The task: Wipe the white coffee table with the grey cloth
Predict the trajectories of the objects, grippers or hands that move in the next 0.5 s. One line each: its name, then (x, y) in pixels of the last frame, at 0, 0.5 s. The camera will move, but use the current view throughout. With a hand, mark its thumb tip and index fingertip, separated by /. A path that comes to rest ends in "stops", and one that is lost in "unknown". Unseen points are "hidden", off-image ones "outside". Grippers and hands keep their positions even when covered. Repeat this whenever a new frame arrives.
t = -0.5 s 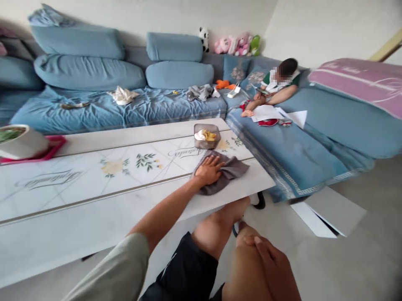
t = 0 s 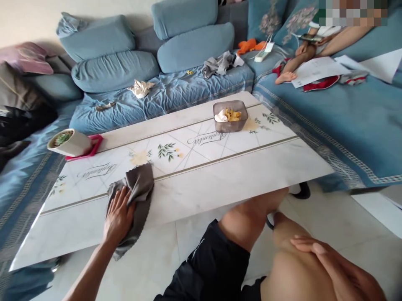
grey cloth: (131, 205) (267, 176)
left hand: (136, 201)/(136, 186) (266, 182)/(271, 169)
right hand: (314, 247)/(298, 243) (306, 247)/(294, 246)

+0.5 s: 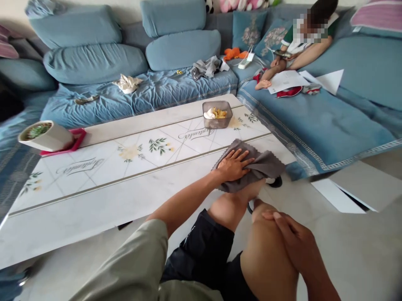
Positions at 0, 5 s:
grey cloth: (248, 166) (110, 154)
left hand: (248, 171)/(252, 160) (106, 153)/(103, 145)

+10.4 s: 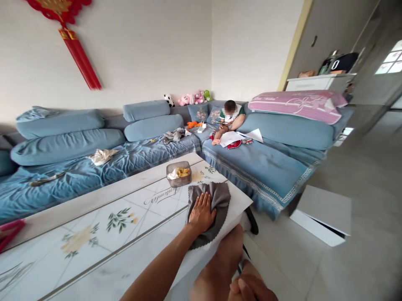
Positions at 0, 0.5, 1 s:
grey cloth: (209, 211) (233, 199) (232, 214)
left hand: (214, 209)/(211, 195) (241, 197)/(236, 186) (244, 223)/(247, 207)

